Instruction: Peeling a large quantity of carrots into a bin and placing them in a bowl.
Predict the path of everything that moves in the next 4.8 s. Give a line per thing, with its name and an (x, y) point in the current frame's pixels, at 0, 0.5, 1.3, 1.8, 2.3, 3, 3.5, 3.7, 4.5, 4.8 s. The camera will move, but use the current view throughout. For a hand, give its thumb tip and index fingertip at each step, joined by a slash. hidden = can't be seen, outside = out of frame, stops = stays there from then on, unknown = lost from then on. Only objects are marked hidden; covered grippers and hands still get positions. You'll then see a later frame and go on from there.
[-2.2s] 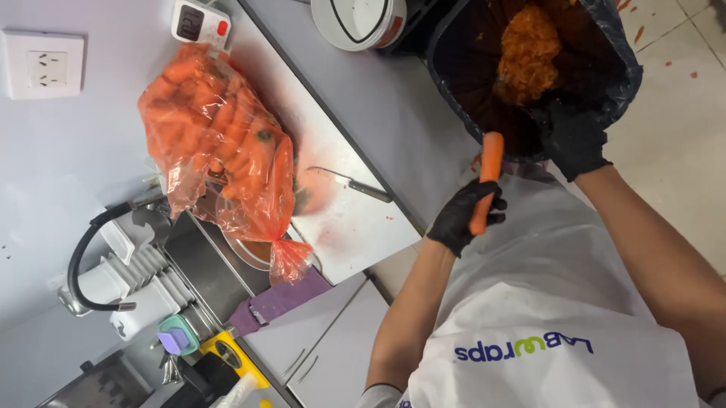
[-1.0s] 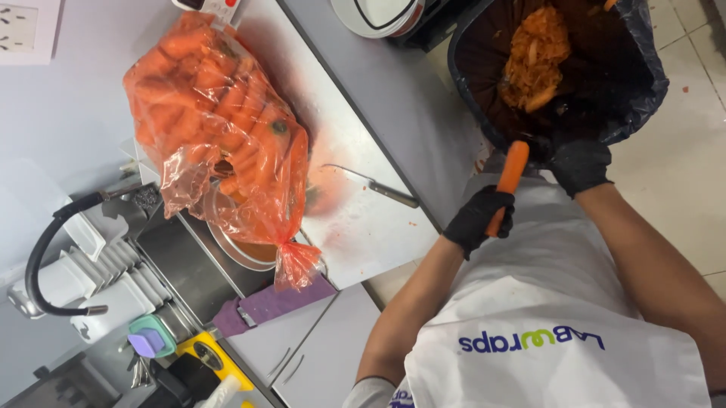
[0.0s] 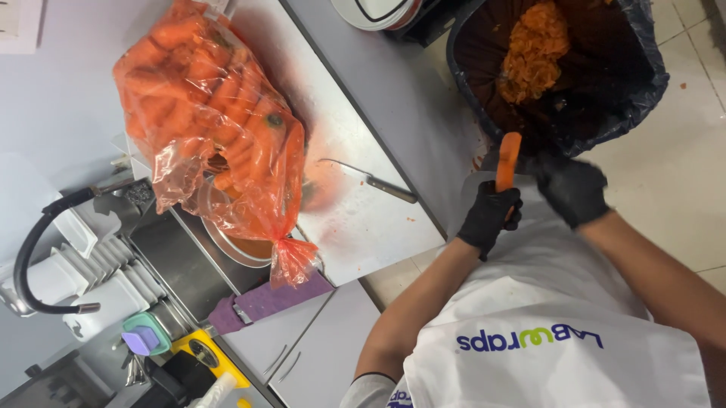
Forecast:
long slender carrot: (506, 177) (506, 179) (506, 179) (506, 184) (504, 183) (526, 151) (488, 148) (475, 155) (468, 155) (493, 153)
red vegetable peeler: (540, 172) (523, 177) (549, 130) (540, 142) (537, 153) (619, 115) (581, 138) (548, 141) (568, 128) (566, 141)
left hand: (518, 191)/(510, 186) (521, 198)/(510, 181) (518, 206)/(505, 185) (515, 212)/(512, 198) (517, 211)/(504, 199) (476, 162)/(488, 152) (497, 146)/(499, 133) (488, 151)/(482, 138) (475, 154)/(478, 144) (512, 172)/(513, 159)
right hand: (537, 169)/(541, 165) (529, 186)/(528, 173) (548, 139)/(562, 138) (535, 138)/(542, 131) (535, 155)/(541, 149) (573, 146)/(581, 132) (594, 151)/(588, 145) (561, 155)/(558, 139) (577, 141)/(576, 138) (578, 142)/(575, 142)

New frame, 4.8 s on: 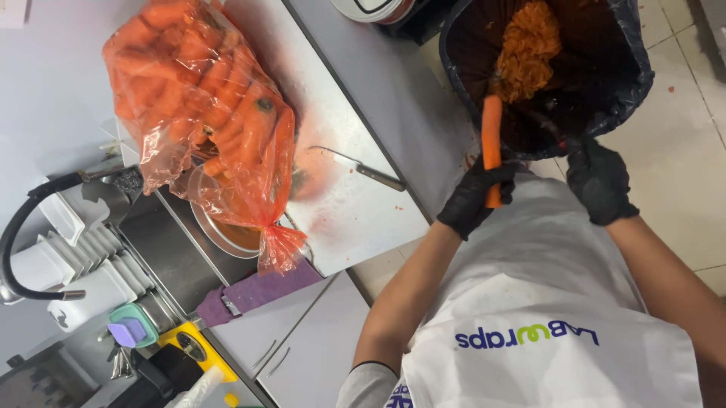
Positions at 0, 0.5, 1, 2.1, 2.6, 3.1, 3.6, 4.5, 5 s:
long slender carrot: (491, 152) (514, 190) (505, 186) (501, 185) (499, 185) (504, 193) (501, 191) (495, 192) (501, 194)
red vegetable peeler: (561, 143) (559, 145) (544, 148) (530, 164) (554, 138) (553, 150) (540, 163) (533, 168) (533, 175)
left hand: (509, 170)/(510, 159) (520, 209)/(526, 202) (515, 202)/(511, 196) (514, 205)/(502, 199) (505, 197)/(502, 192) (511, 199)/(512, 199) (508, 198)/(505, 186) (506, 199)/(499, 196) (510, 207)/(497, 196)
right hand: (574, 144)/(570, 145) (563, 149)/(567, 140) (546, 158)/(554, 155) (522, 168)/(532, 156) (562, 136)/(563, 141) (559, 149)/(573, 160) (550, 153)/(552, 149) (536, 175)/(538, 160) (538, 181)/(538, 165)

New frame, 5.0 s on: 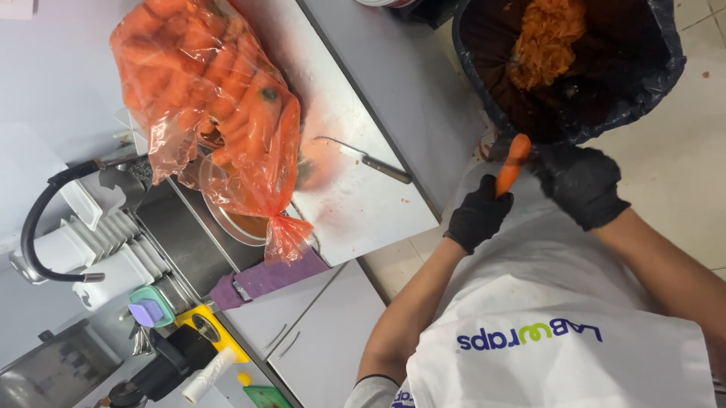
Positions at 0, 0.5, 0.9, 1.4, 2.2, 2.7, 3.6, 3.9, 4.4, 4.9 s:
long slender carrot: (504, 184) (505, 177) (510, 182) (506, 180) (508, 174) (502, 181) (506, 178) (501, 179) (234, 266) (214, 203)
red vegetable peeler: (538, 163) (553, 146) (562, 133) (543, 148) (563, 135) (583, 127) (552, 139) (564, 108) (566, 112) (389, 202)
left hand: (513, 197)/(499, 185) (513, 189)/(504, 183) (516, 192)/(514, 189) (519, 187)/(510, 186) (512, 192)/(514, 186) (504, 202)/(509, 194) (516, 194)/(501, 186) (510, 198)/(495, 188) (243, 268)/(248, 258) (219, 205)/(202, 195)
right hand: (542, 170)/(542, 153) (563, 149)/(566, 149) (566, 137)/(577, 136) (538, 153)/(542, 142) (570, 136)/(568, 135) (585, 135)/(592, 130) (554, 152)/(563, 142) (569, 110)/(580, 105) (569, 124)/(583, 115) (392, 217)/(388, 199)

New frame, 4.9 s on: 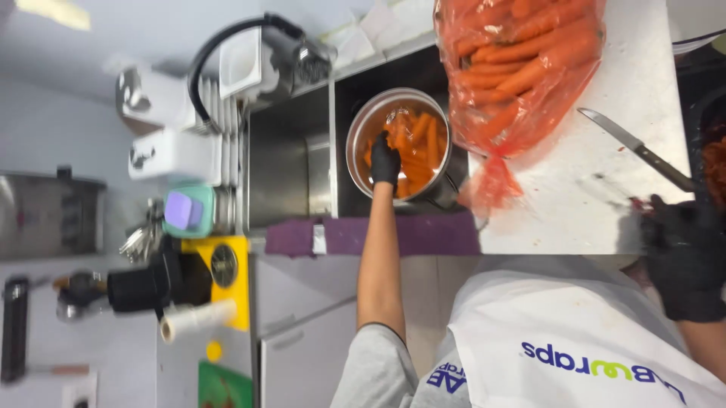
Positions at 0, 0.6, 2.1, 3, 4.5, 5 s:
red vegetable peeler: (647, 207) (593, 218) stops
dark-handled paring knife: (638, 147) (657, 153) outside outside outside hidden
thick tapered carrot: hidden (513, 56) outside outside (698, 152) (631, 149)
left hand: (395, 142)/(387, 125) (562, 65)/(567, 51) outside outside outside (526, 69)/(531, 59)
right hand: (645, 222)/(654, 203) (644, 181)/(656, 166) outside outside outside unknown

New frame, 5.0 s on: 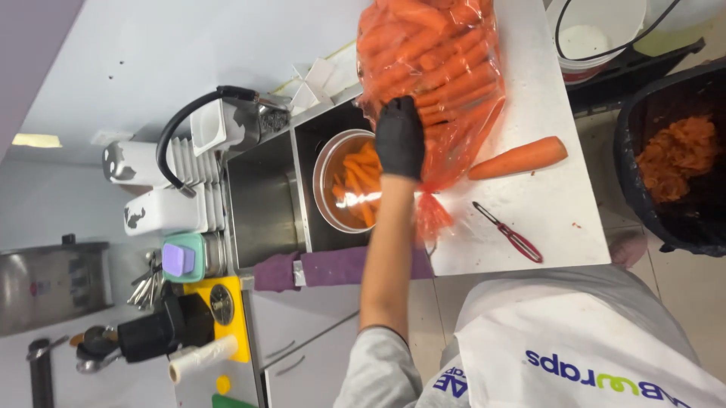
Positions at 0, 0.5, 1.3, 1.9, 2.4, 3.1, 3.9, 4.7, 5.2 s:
red vegetable peeler: (508, 232) (508, 232) (508, 232) (508, 232) (508, 232) (523, 229) outside (694, 238) (690, 248)
dark-handled paring knife: hidden hidden outside outside outside (573, 201) stops
medium tapered carrot: hidden (406, 115) outside outside (695, 209) (504, 229) (713, 268) (710, 249) (707, 239)
left hand: (418, 119)/(420, 111) (390, 148)/(378, 122) (718, 225)/(723, 188) outside (710, 219)/(712, 193) (506, 213)/(508, 200) (723, 255)/outside (724, 257)/(722, 259) (719, 252)/(714, 252)

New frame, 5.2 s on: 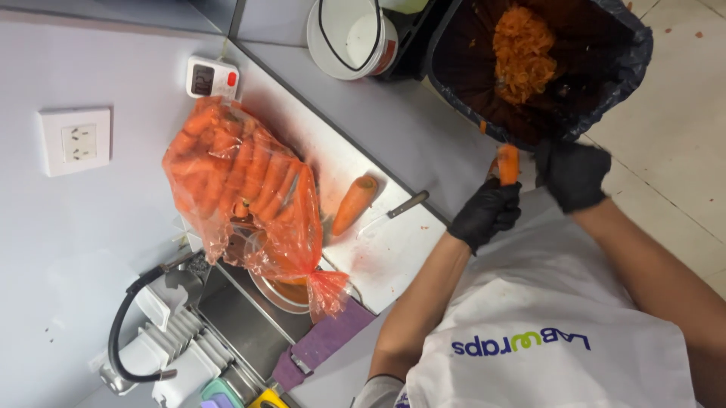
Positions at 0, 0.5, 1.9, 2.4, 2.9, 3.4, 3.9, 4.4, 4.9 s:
red vegetable peeler: (538, 159) (532, 173) (527, 181) (558, 150) (538, 156) (535, 158) (558, 135) (562, 122) (562, 130)
left hand: (519, 189)/(519, 189) (522, 194)/(522, 197) (518, 196)/(516, 200) (514, 205)/(521, 203) (511, 216)/(497, 196) (514, 192)/(513, 194) (517, 195)/(513, 193) (519, 200)/(515, 191) (526, 206)/(520, 189)
right hand: (545, 153)/(556, 164) (550, 159)/(557, 170) (539, 164)/(546, 175) (558, 144)/(563, 160) (555, 151)/(563, 163) (538, 162)/(547, 173) (554, 139)/(564, 153) (561, 129)/(572, 144) (566, 129)/(575, 143)

